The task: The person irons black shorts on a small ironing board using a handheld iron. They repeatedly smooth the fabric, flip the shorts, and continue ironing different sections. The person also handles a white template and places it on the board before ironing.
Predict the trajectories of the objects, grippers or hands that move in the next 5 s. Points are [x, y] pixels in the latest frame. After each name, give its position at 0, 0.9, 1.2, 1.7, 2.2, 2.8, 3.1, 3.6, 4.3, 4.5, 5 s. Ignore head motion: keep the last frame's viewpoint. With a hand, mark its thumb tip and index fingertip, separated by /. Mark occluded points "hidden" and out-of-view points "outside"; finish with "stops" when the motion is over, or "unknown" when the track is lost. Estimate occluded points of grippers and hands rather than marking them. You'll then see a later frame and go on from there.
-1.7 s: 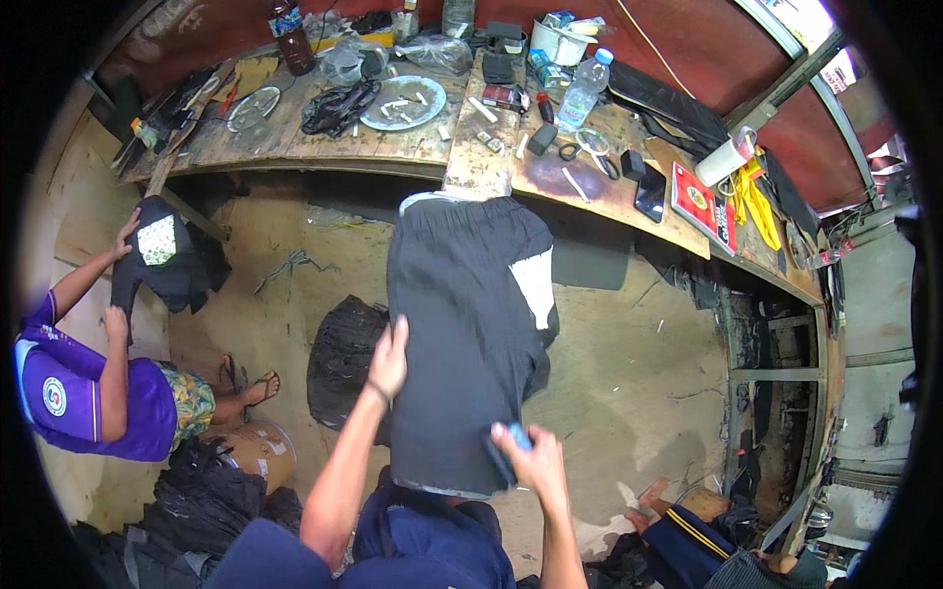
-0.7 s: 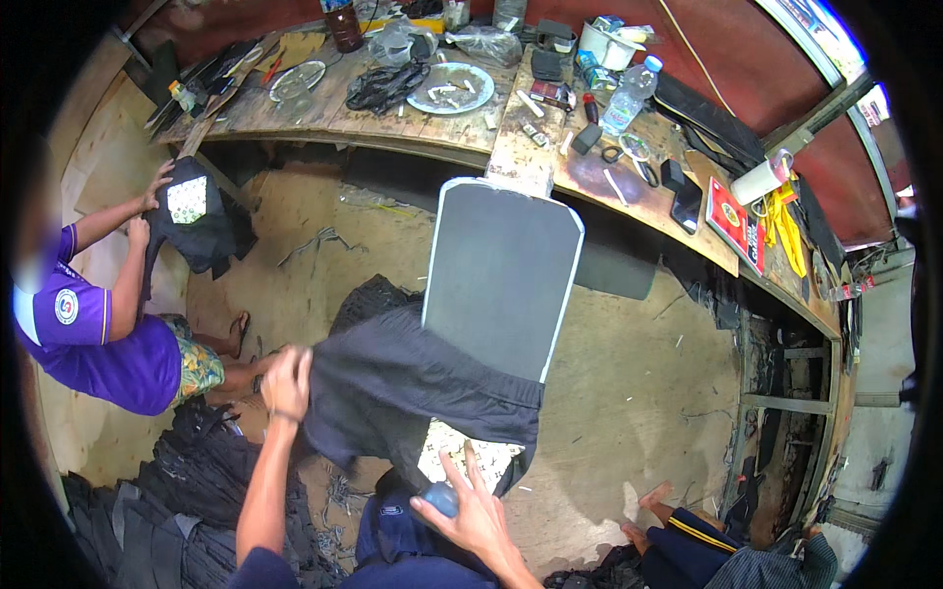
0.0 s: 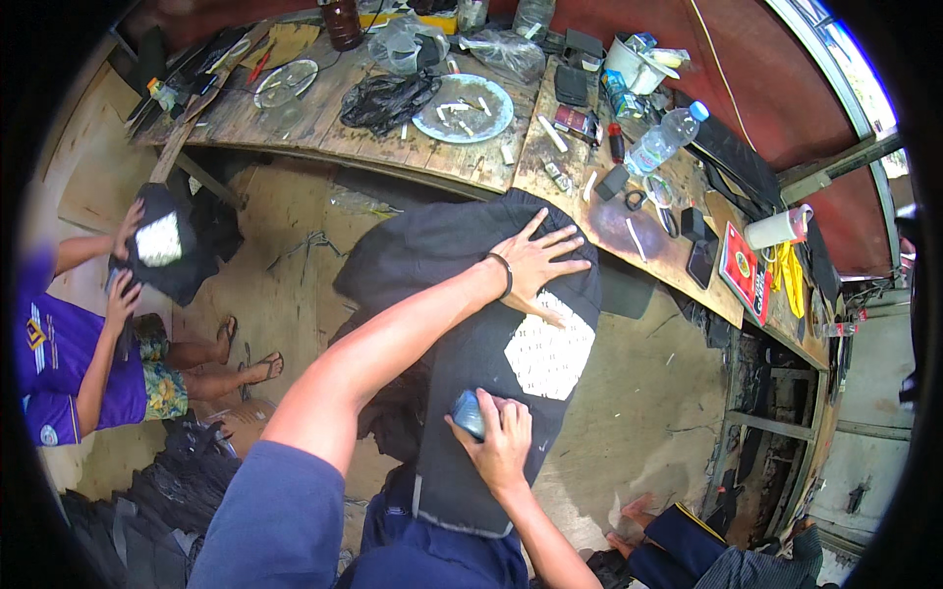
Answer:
small blue-black handheld iron: [470, 415] [467, 414] [444, 469] [483, 433] [489, 383] [489, 417] [508, 419] [583, 317] [392, 474] [509, 458] [585, 322]
black shorts with white pocket: [486, 339] [490, 345] [489, 348] [493, 342] [489, 326] [493, 327] [495, 328] [495, 330] [485, 436] [485, 451] [502, 360]
left hand: [554, 329]/[586, 262] [571, 305]/[577, 254] [574, 306]/[589, 257] [564, 318]/[571, 251] [571, 323]/[575, 246] unknown
right hand: [454, 417]/[490, 386] [446, 420]/[467, 387] [433, 472]/[455, 441] [459, 465]/[458, 421] [484, 395]/[496, 343] [493, 434]/[489, 383] [504, 451]/[503, 406] [548, 326]/[591, 319] [372, 494]/[402, 449] [470, 458]/[520, 438] [560, 316]/[604, 310]

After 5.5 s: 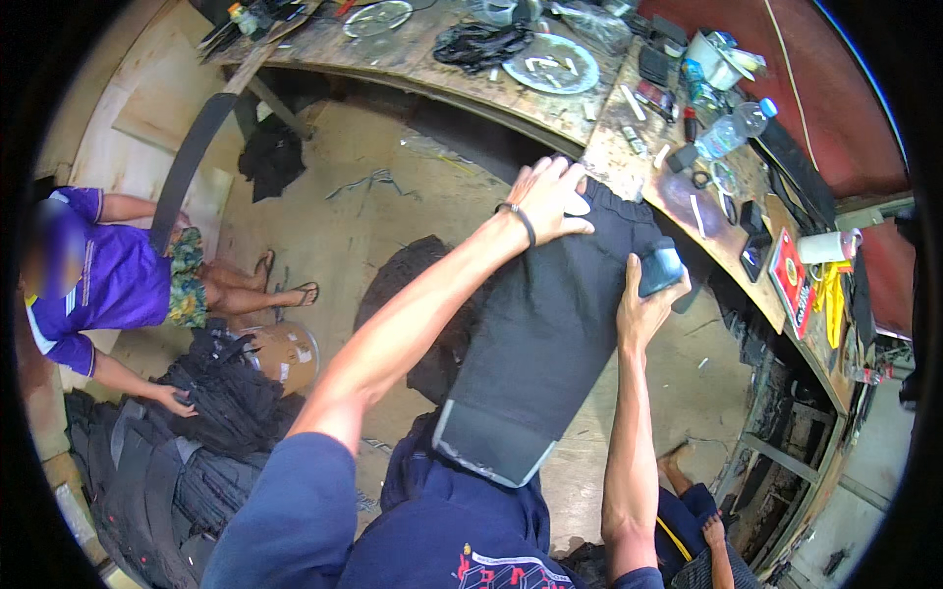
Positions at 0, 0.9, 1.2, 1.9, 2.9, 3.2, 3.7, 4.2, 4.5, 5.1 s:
small blue-black handheld iron: [659, 269] [523, 355] [524, 380] [545, 383] [537, 464] [606, 378] [532, 547] [630, 447] [549, 506] hidden
black shorts with white pocket: [560, 309] [566, 302] [563, 305] [561, 298] [537, 339] [523, 361] [513, 487] [622, 377] stops
left hand: [594, 242]/[584, 195] [612, 220]/[562, 176] [612, 218]/[560, 176] [612, 216]/[561, 174] [478, 337]/[489, 329] [497, 295]/[490, 269] [477, 519]/[492, 505] [601, 402]/[607, 368] [438, 334]/[437, 309] [437, 341]/[442, 327]
right hand: [635, 259]/[673, 265] [523, 360]/[529, 309] [526, 386]/[533, 331] [535, 371]/[558, 331] [537, 442]/[550, 462] [608, 355]/[638, 341] [551, 523]/[550, 516] [632, 430]/[642, 432] [556, 484]/[570, 484] [507, 472]/[510, 463]

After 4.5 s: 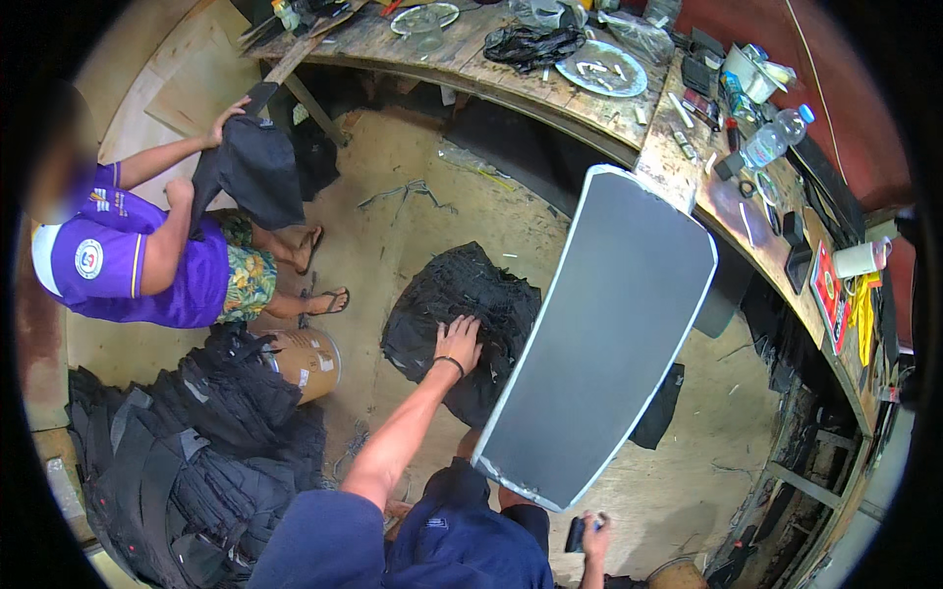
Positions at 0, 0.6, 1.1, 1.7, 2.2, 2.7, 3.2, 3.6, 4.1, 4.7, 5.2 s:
small blue-black handheld iron: [578, 533] hidden hidden [613, 516] [632, 451] [634, 449] [555, 433] [570, 372] [549, 414] [672, 346] [461, 331]
black shorts with white pocket: [457, 324] [461, 324] [465, 476] [522, 458] [550, 362] [571, 354] [578, 351] [577, 337] [578, 347] [578, 368] [561, 406]
left hand: [475, 345]/[475, 319] [472, 353]/[478, 339] [461, 504]/[460, 495] [526, 387]/[494, 381] [616, 395]/[637, 341] [609, 400]/[587, 366] [626, 355]/[633, 323] [631, 347]/[636, 297] [632, 349]/[637, 297] [612, 345]/[598, 287] [461, 390]/[463, 385]
right hand: [587, 510]/[600, 511] [539, 495]/[542, 486] [486, 531]/[496, 488] [599, 477]/[602, 480] [611, 420]/[620, 433] [607, 417]/[634, 422] [524, 439]/[566, 398] [545, 395]/[575, 361] [539, 430]/[565, 387] [618, 366]/[666, 342] [443, 369]/[490, 323]

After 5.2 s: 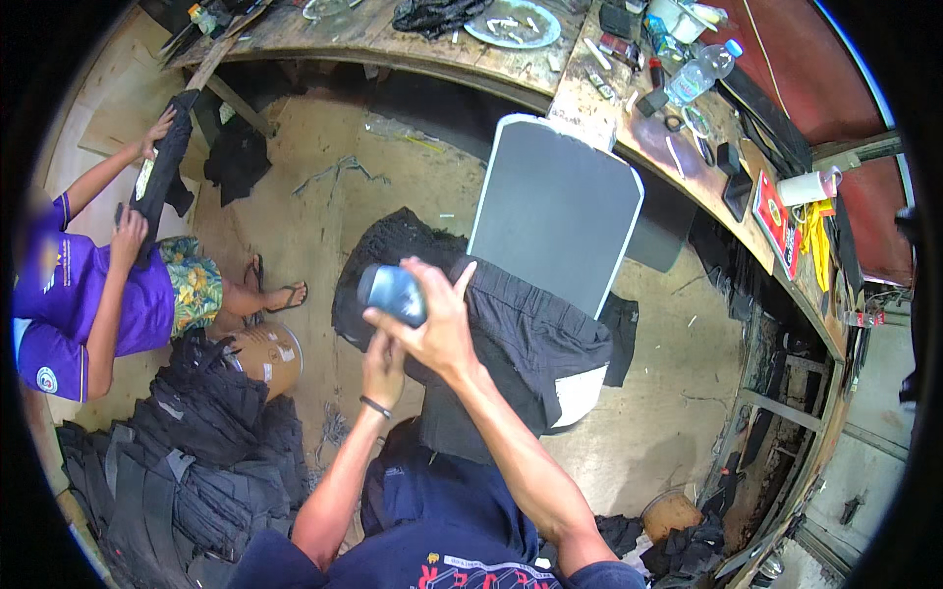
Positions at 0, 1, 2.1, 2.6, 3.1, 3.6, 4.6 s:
small blue-black handheld iron: [393, 294] [515, 306] [516, 388] [541, 397] [532, 347] [562, 347] [545, 399]
black shorts with white pocket: [508, 353] [535, 276] [540, 286] [539, 285] [538, 284] [539, 290] [491, 349]
left hand: [409, 352]/[410, 348] [577, 264]/[584, 172] [579, 258]/[571, 162] unknown
right hand: [383, 334]/[420, 282] [496, 328]/[518, 283] [503, 393]/[513, 350] [527, 384]/[551, 345] [509, 383]/[537, 350] [530, 345]/[559, 320] [560, 371]/[570, 363]

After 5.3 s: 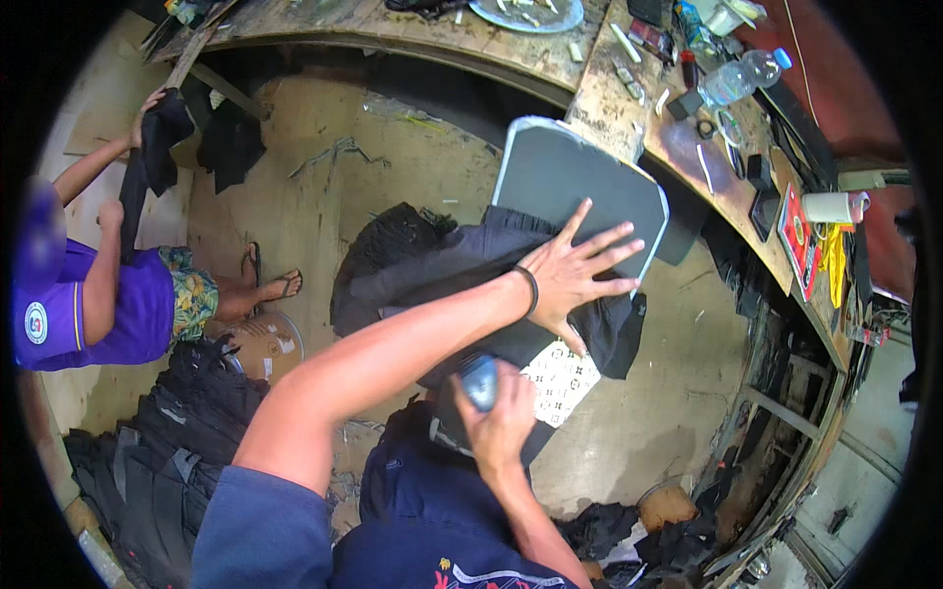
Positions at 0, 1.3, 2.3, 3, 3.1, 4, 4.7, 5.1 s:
small blue-black handheld iron: [480, 384] [597, 336] [620, 246] [544, 363] [493, 393] [537, 334] [524, 474] [623, 500]
black shorts with white pocket: [494, 317] [498, 330] [530, 296] [553, 307] [551, 306] [544, 310] [483, 442] [614, 475]
left hand: [576, 356]/[640, 286] [532, 337]/[524, 279] [530, 251]/[492, 202] [548, 298]/[523, 252] [551, 292]/[532, 226] [560, 284]/[534, 162] [454, 454]/[446, 422] [564, 522]/[558, 468]
right hand: [461, 381]/[499, 358] [576, 361]/[598, 323] [601, 245]/[634, 236] [533, 368]/[574, 337] [487, 387]/[510, 351] [513, 372]/[545, 337] [521, 483]/[526, 459] [620, 496]/[629, 487]

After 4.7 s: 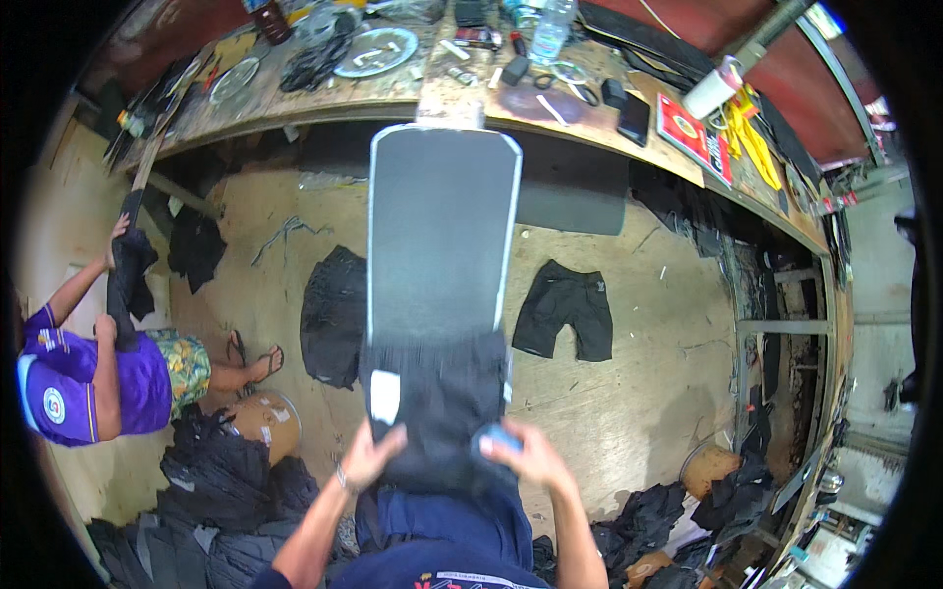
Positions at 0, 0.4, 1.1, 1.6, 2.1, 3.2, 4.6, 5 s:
small blue-black handheld iron: [497, 443] [627, 452] [515, 479] [525, 433] [538, 361] [538, 341] [418, 332] [459, 261]
black shorts with white pocket: [435, 409] [588, 411] [576, 296] stops
black shorts with white pocket: [334, 317] [334, 317] [355, 319] [410, 445] [417, 376] [417, 252] [413, 220] [419, 222]
left hand: [411, 428]/[402, 405] [549, 476]/[531, 428] [376, 353]/[377, 339] [426, 472]/[428, 466] [430, 310]/[402, 301] [492, 263]/[495, 227] [484, 209]/[472, 132] [482, 208]/[470, 136]
right hand: [490, 448]/[499, 432] [620, 446]/[631, 439] [515, 458]/[514, 450] [453, 473]/[462, 462] [506, 336]/[524, 338] [492, 304]/[518, 320] [425, 342]/[411, 291] [454, 340]/[446, 287]

